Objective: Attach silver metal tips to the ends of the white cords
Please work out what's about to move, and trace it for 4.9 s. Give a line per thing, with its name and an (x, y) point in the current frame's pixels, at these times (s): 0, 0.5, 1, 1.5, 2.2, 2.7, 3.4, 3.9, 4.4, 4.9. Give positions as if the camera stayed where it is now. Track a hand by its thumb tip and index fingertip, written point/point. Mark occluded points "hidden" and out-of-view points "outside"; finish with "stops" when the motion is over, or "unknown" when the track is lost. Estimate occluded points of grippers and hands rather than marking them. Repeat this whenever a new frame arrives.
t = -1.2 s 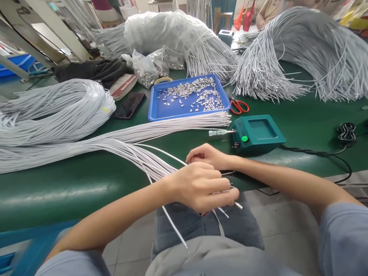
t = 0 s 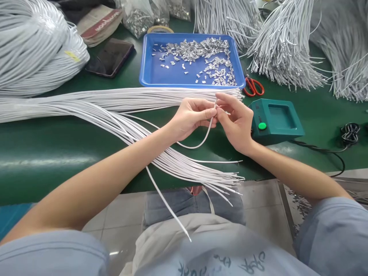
left hand: (223, 112)/(221, 113) (224, 114)/(220, 113) (227, 116)/(220, 115) (226, 111)/(219, 112) (230, 125)/(220, 118) (228, 116)/(217, 115) (230, 122)/(221, 120) (225, 114)/(221, 114) (226, 115)/(222, 117) (224, 113)/(220, 114)
right hand: (217, 110)/(212, 98) (223, 101)/(217, 105) (219, 105)/(221, 98) (223, 101)/(221, 91) (218, 107)/(219, 90) (228, 103)/(226, 87) (218, 107)/(220, 90) (229, 101)/(230, 79) (224, 107)/(225, 79) (229, 105)/(228, 83)

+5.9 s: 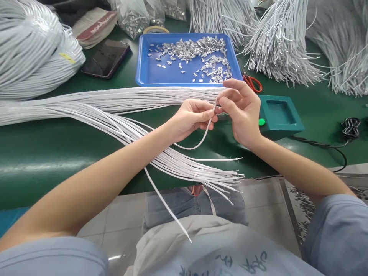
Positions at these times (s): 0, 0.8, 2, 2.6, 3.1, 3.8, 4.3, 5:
white cord: (195, 147) (196, 147) (196, 147) (192, 142) (187, 144) (193, 145) (196, 147) (197, 146)
left hand: (224, 113)/(218, 116) (223, 113)/(219, 116) (226, 114)/(217, 116) (209, 102)/(210, 109) (215, 106)/(213, 111) (213, 110)/(216, 106) (220, 121)/(219, 110) (218, 121)/(217, 111)
right hand: (219, 98)/(219, 87) (217, 100)/(216, 92) (219, 102)/(216, 95) (217, 106)/(222, 98) (219, 98)/(208, 101) (224, 94)/(226, 102) (230, 119)/(231, 114) (230, 110)/(236, 115)

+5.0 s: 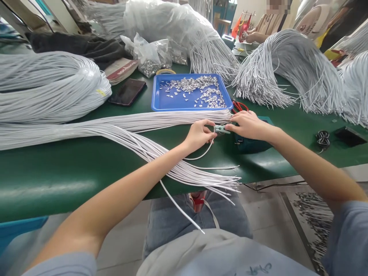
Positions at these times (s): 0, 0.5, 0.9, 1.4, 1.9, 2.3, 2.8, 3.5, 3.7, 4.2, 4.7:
white cord: (201, 156) (199, 160) (207, 166) hidden hidden hidden hidden hidden hidden hidden hidden
white cord: hidden hidden hidden (183, 121) (191, 148) (200, 155) (202, 159) stops
left hand: (217, 135)/(216, 127) (216, 137)/(219, 127) (229, 173)/(223, 172) (192, 120)/(192, 124) (244, 173)/(242, 177) (213, 127)/(210, 124) (219, 137)/(213, 136) (223, 143)/(214, 141) (225, 142)/(215, 142) stops
right hand: (226, 126)/(231, 130) (238, 113)/(234, 118) (204, 150)/(198, 154) (202, 163)/(196, 169) (204, 146)/(200, 148) (216, 130)/(212, 119) (214, 135)/(211, 124) (213, 132)/(215, 125) (213, 132)/(219, 126) (219, 132)/(220, 127) (215, 132)/(218, 126)

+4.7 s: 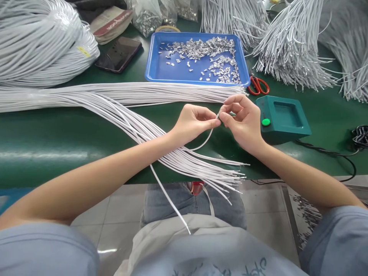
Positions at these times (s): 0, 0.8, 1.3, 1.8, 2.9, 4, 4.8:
left hand: (230, 127)/(218, 124) (231, 121)/(219, 129) (234, 127)/(221, 128) (230, 117)/(220, 125) (230, 117)/(218, 123) (221, 124)/(219, 127) (228, 120)/(219, 126)
right hand: (219, 115)/(225, 107) (218, 114)/(221, 98) (222, 116)/(225, 105) (226, 112)/(225, 103) (224, 110)/(222, 107) (217, 118)/(234, 113) (224, 112)/(225, 104)

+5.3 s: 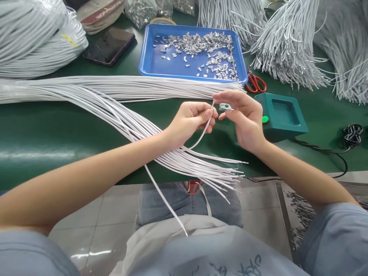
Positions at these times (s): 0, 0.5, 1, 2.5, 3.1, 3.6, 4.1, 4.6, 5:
white cord: (197, 143) (196, 142) (197, 142) (188, 142) (194, 141) (198, 143) (195, 138) (198, 133) (199, 134)
left hand: (226, 109)/(215, 120) (223, 107)/(216, 117) (225, 110)/(215, 120) (214, 114)/(213, 121) (217, 112)/(217, 119) (217, 113)/(215, 121) (212, 109)/(219, 100) (221, 110)/(222, 103) (220, 112)/(222, 103)
right hand: (223, 110)/(217, 98) (224, 110)/(218, 97) (224, 103)/(222, 103) (219, 120)/(223, 108) (220, 109)/(212, 106) (220, 107)/(221, 115) (232, 108)/(230, 100) (238, 111)/(236, 111) (237, 112)/(237, 113)

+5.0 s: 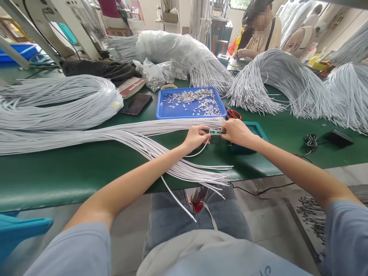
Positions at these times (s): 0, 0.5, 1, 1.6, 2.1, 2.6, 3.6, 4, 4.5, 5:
white cord: (199, 153) (196, 155) (206, 159) hidden hidden hidden hidden hidden hidden hidden
white cord: hidden hidden hidden (166, 130) (165, 131) (208, 150) (198, 156) stops
left hand: (212, 136)/(212, 130) (208, 136)/(208, 130) (215, 158)/(217, 159) (165, 133)/(166, 136) (166, 131)/(168, 127) (229, 145)/(224, 145) (211, 140)/(207, 142) (211, 139)/(206, 142) (212, 141)/(207, 142) (212, 137)/(207, 140)
right hand: (223, 134)/(224, 135) (231, 123)/(225, 121) (209, 130)/(201, 132) (199, 163)/(195, 165) (200, 161)/(195, 163) (195, 148)/(198, 149) (205, 134)/(203, 129) (207, 130)/(208, 133) (206, 130)/(205, 122) (208, 131)/(210, 129)

